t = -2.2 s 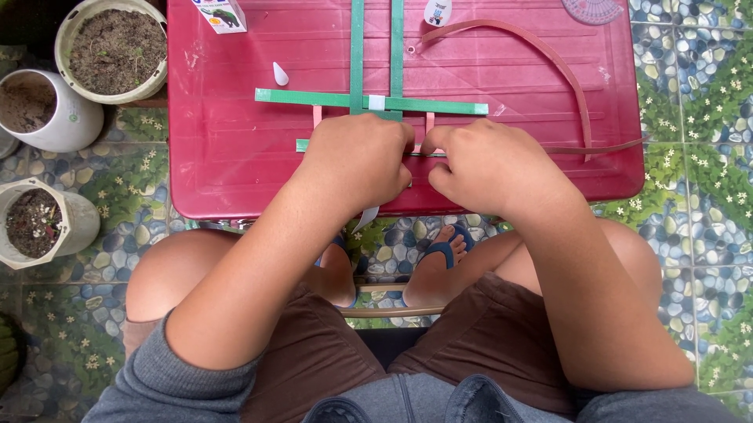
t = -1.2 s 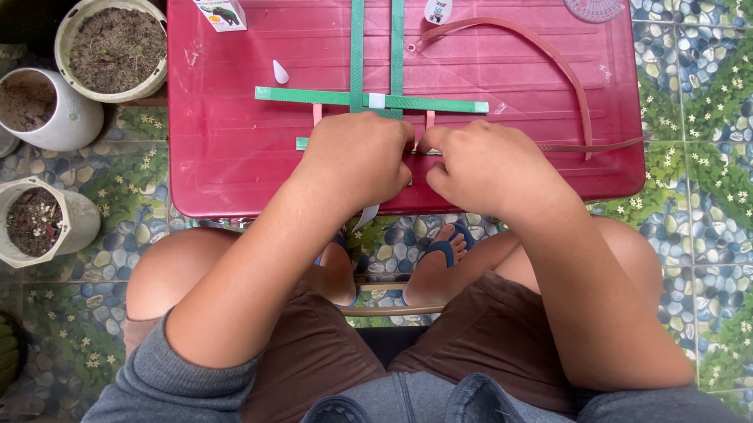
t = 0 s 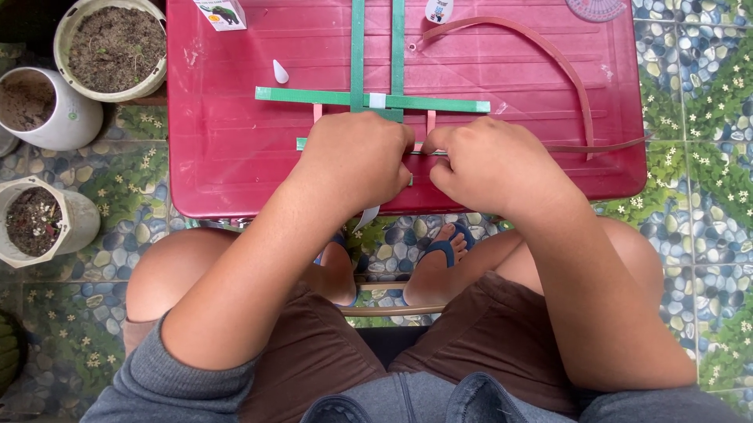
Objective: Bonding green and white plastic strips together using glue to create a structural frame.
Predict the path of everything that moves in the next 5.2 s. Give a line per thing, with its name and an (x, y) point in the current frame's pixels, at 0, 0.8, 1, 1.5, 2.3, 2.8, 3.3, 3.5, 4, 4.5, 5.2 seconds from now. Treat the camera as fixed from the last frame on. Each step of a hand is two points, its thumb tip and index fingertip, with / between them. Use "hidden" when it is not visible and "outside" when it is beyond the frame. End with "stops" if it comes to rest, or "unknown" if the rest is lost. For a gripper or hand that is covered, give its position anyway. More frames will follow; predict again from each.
right hand: (442, 162)/(439, 157) (443, 162)/(443, 157) (441, 163)/(440, 158) (443, 162)/(442, 157) (439, 162)/(445, 160) (440, 163)/(446, 160) (444, 162)/(442, 156) (442, 156)/(440, 148) (444, 154)/(442, 147) (445, 160)/(441, 152) (445, 152)/(441, 140)

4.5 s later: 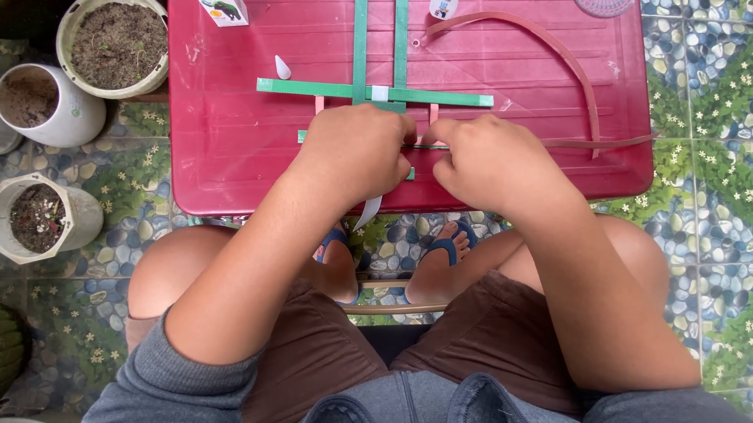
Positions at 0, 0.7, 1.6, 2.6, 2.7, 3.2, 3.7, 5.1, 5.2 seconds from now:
green, white and pink plastic strip frame: (380, 94) (379, 94) (378, 95) (379, 93) (379, 92) (379, 92) (385, 78) (394, 28) (394, 24)
left hand: (394, 157)/(402, 142) (396, 157)/(399, 143) (398, 150)/(404, 131) (393, 157)/(398, 144) (395, 159)/(399, 144) (355, 110)/(358, 114) (355, 155)/(315, 192) (370, 76)/(412, 90) (372, 65)/(391, 100)
right hand: (447, 157)/(444, 149) (448, 149)/(443, 137) (445, 160)/(445, 153) (450, 145)/(445, 136) (456, 144)/(454, 130) (443, 152)/(447, 138) (464, 131)/(467, 119) (513, 78)/(512, 91) (475, 139)/(471, 151)

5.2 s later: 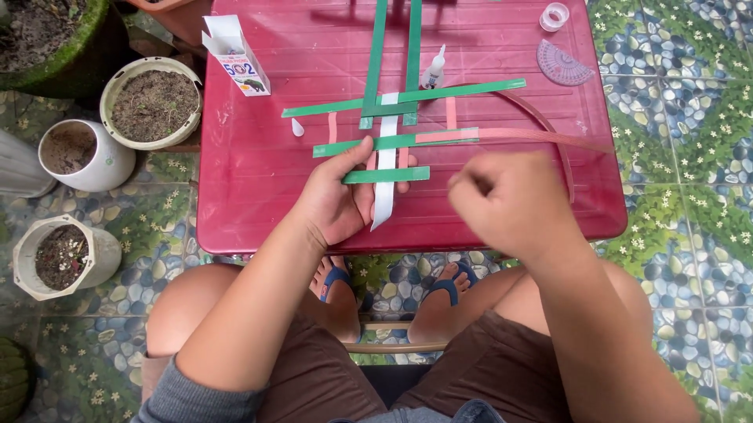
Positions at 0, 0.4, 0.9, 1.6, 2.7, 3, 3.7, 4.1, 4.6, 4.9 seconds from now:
green, white and pink plastic strip frame: (389, 101) (387, 98) (399, 107) (404, 111) stops
left hand: (372, 131)/(388, 157) (380, 140)/(392, 162) (392, 150)/(402, 171) (396, 156)/(406, 175) (397, 160)/(405, 177) (395, 159)/(403, 178) (399, 157)/(409, 176) (398, 160)/(408, 178) (396, 158)/(405, 177) (389, 157)/(398, 173)
right hand: (458, 190)/(456, 199) (448, 162)/(418, 157) (440, 139)/(435, 161) (432, 147)/(432, 171) (442, 147)/(436, 174) (438, 151)/(436, 177) (437, 155)/(438, 184) (438, 156)/(436, 186) (447, 153)/(436, 184) (447, 155)/(427, 183)

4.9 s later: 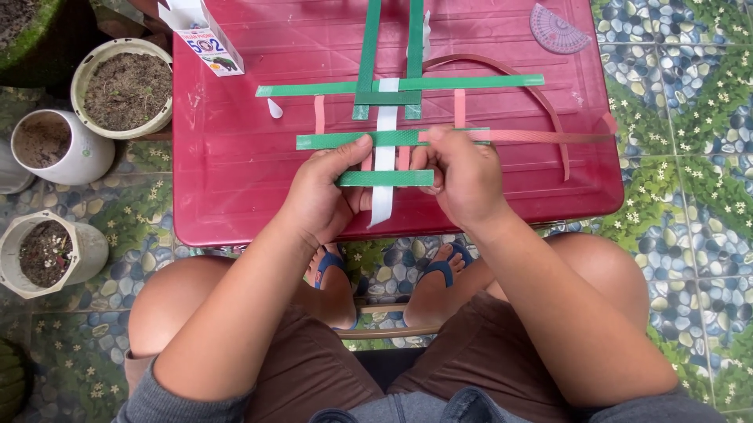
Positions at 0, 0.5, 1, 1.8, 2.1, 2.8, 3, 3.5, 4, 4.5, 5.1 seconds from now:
right hand: (433, 132)/(413, 164) (454, 129)/(420, 155) (451, 126)/(421, 150) (458, 121)/(425, 145) (460, 120)/(434, 150) (454, 123)/(435, 153) (457, 122)/(433, 153) stops

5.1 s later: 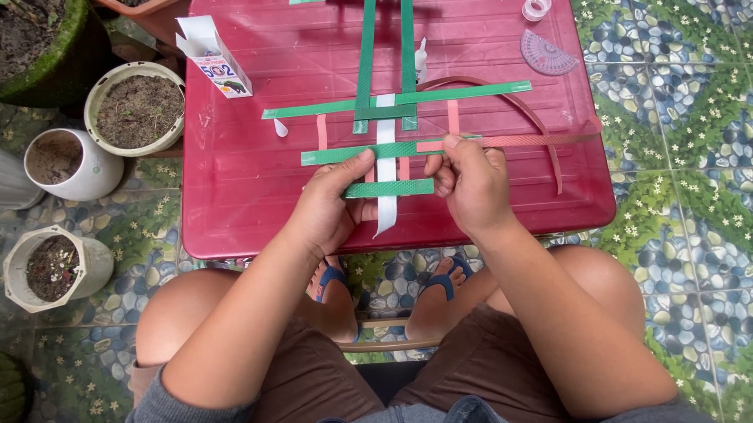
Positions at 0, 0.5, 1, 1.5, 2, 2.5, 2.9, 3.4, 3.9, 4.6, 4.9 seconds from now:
left hand: (375, 151)/(389, 168) (375, 151)/(391, 169) (375, 154)/(388, 172) (377, 155)/(392, 171) (381, 155)/(394, 173) (385, 154)/(395, 171) (388, 154)/(396, 172) (386, 156)/(393, 181) (369, 143)/(377, 159) (364, 144)/(374, 159) (368, 218)/(385, 233)
right hand: (449, 141)/(426, 168) (451, 139)/(427, 167) (451, 140)/(427, 167) (447, 143)/(427, 152) (418, 138)/(411, 126) (419, 139)/(408, 126) (420, 141)/(411, 129) (430, 137)/(420, 127) (435, 137)/(412, 129) (439, 136)/(416, 127) (450, 131)/(425, 126)

